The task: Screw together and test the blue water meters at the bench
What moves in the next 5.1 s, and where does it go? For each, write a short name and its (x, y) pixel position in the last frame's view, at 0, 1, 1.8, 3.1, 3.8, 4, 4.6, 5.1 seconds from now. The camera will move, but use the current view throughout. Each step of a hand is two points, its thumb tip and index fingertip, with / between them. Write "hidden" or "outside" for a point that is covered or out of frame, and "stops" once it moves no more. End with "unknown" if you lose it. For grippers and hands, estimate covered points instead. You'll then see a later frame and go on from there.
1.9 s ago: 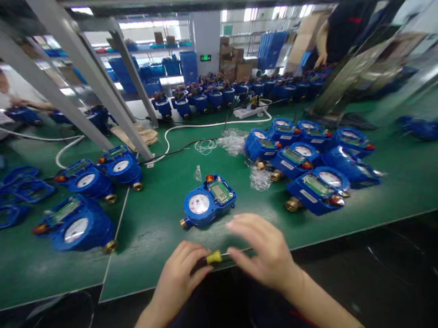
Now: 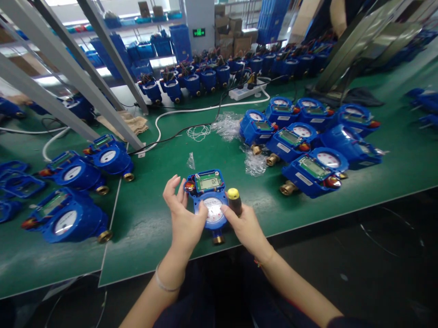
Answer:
yellow and black screwdriver: (234, 201) (232, 203) (233, 204) (253, 247) (249, 244) (241, 251) (239, 249) (242, 255)
left hand: (204, 203)/(181, 179) (203, 205)/(184, 184) (202, 197)/(182, 187) (204, 215)/(204, 201) stops
right hand: (221, 206)/(220, 211) (220, 208)/(221, 214) (221, 207)/(223, 213) (254, 258)/(247, 238) (247, 251)/(242, 234) (239, 255)/(234, 239) (237, 253)/(229, 239) (242, 261)/(235, 244)

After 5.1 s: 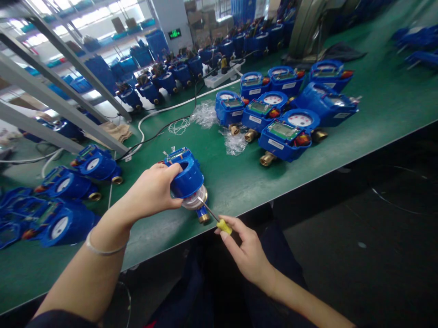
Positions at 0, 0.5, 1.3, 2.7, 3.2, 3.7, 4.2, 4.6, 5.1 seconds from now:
yellow and black screwdriver: (224, 227) (227, 225) (225, 220) (238, 222) (237, 220) (238, 218) (240, 211) (222, 213) (223, 220)
right hand: (223, 231)/(217, 218) (228, 229)/(222, 216) (230, 222)/(223, 208) (230, 227)/(222, 215) (226, 224)/(220, 213) (233, 222)/(226, 210) (241, 212)/(231, 202) (227, 215)/(218, 205) (232, 219)/(221, 209)

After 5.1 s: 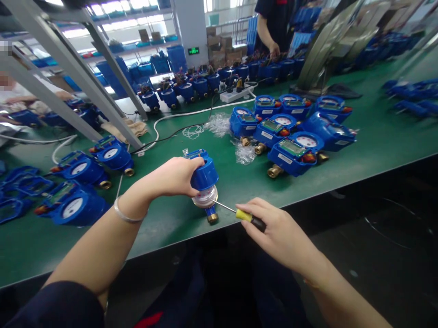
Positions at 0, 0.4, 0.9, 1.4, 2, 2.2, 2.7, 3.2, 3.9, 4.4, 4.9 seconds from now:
yellow and black screwdriver: (242, 215) (235, 215) (231, 220) (229, 220) (249, 200) (244, 184) (249, 181) stops
blue water meter: (203, 180) (202, 181) (203, 179) (203, 179) (202, 179) (202, 180) (203, 178) (203, 180) (202, 179) (201, 180) (194, 181)
clear plastic film: hidden hidden hidden hidden hidden hidden (200, 197) hidden hidden hidden (218, 166)
left hand: (200, 191)/(201, 174) (198, 193)/(200, 176) (203, 190)/(201, 172) (205, 189)/(201, 173) (208, 187)/(202, 173) (209, 179)/(201, 173) (207, 175)/(204, 169) (207, 170)/(205, 166) (207, 170)/(204, 165) (202, 174)/(201, 167) (192, 172)/(188, 166)
right hand: (244, 219)/(233, 209) (235, 217)/(227, 209) (236, 222)/(228, 209) (235, 224)/(227, 211) (249, 202)/(245, 190) (244, 187)/(242, 179) (200, 190)/(199, 194) (206, 173)/(208, 181) (205, 178)/(207, 181) (206, 175)/(214, 176) (219, 158)/(222, 159)

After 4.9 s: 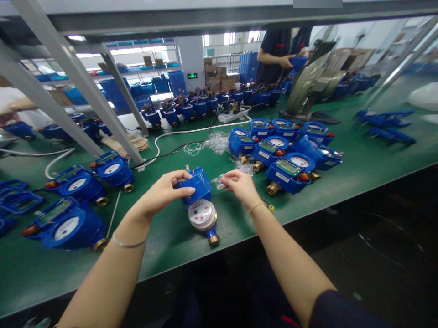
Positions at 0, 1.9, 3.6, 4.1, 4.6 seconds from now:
blue water meter: (199, 199) outside hidden hidden hidden
blue water meter: (291, 172) hidden (296, 170) (299, 176) (277, 188)
left hand: (198, 189)/(193, 184) (9, 286)/outside unknown

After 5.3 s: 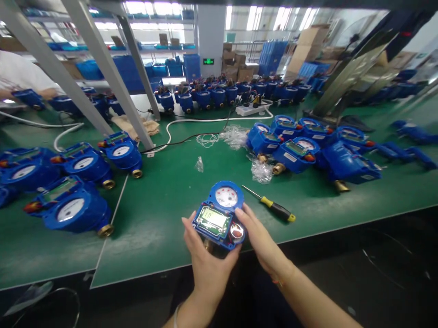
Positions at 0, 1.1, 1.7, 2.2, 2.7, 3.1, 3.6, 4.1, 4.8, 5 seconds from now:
blue water meter: (220, 218) (202, 217) stops
left hand: (234, 239)/(182, 219) (188, 206)/(178, 188) (198, 212)/(172, 187) (195, 215)/(179, 186) (194, 216)/(179, 187) (194, 217)/(178, 186) (192, 220)/(175, 186) (191, 219)/(184, 180) (182, 210)/(167, 183) (191, 216)/(180, 183)
right hand: (236, 204)/(235, 195) (208, 248)/(218, 206) (211, 227)/(218, 199) (211, 228)/(215, 199) (211, 228)/(216, 199) (211, 229)/(215, 199) (212, 227)/(214, 198) stops

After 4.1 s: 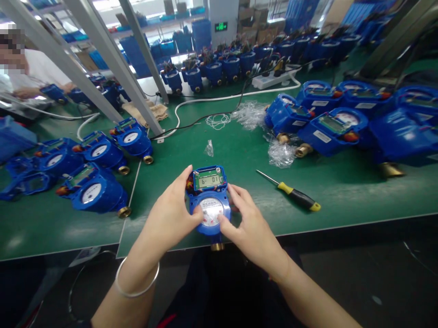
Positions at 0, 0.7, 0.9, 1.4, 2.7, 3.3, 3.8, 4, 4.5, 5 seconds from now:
yellow and black screwdriver: (287, 190) (287, 190) (287, 190) (287, 190) (287, 190) (287, 190) (287, 190) (287, 190) (287, 190) (283, 203)
blue water meter: (209, 200) (208, 202) (208, 202) (210, 201) (211, 201) (211, 202) (212, 202) (211, 203) (211, 203) (215, 192)
left hand: (198, 205)/(191, 165) (188, 196)/(173, 169) (198, 203)/(186, 169) (196, 200)/(183, 171) (204, 202)/(187, 171) (206, 199)/(187, 171) (205, 200)/(186, 172) (189, 203)/(179, 173) (164, 219)/(161, 207) (215, 221)/(228, 205)
right hand: (220, 214)/(220, 183) (220, 214)/(221, 183) (219, 214)/(220, 183) (222, 213)/(222, 183) (221, 213)/(224, 184) (222, 214)/(224, 183) (221, 214)/(223, 183) (222, 213)/(223, 183) (277, 194)/(286, 178) (284, 210)/(284, 203)

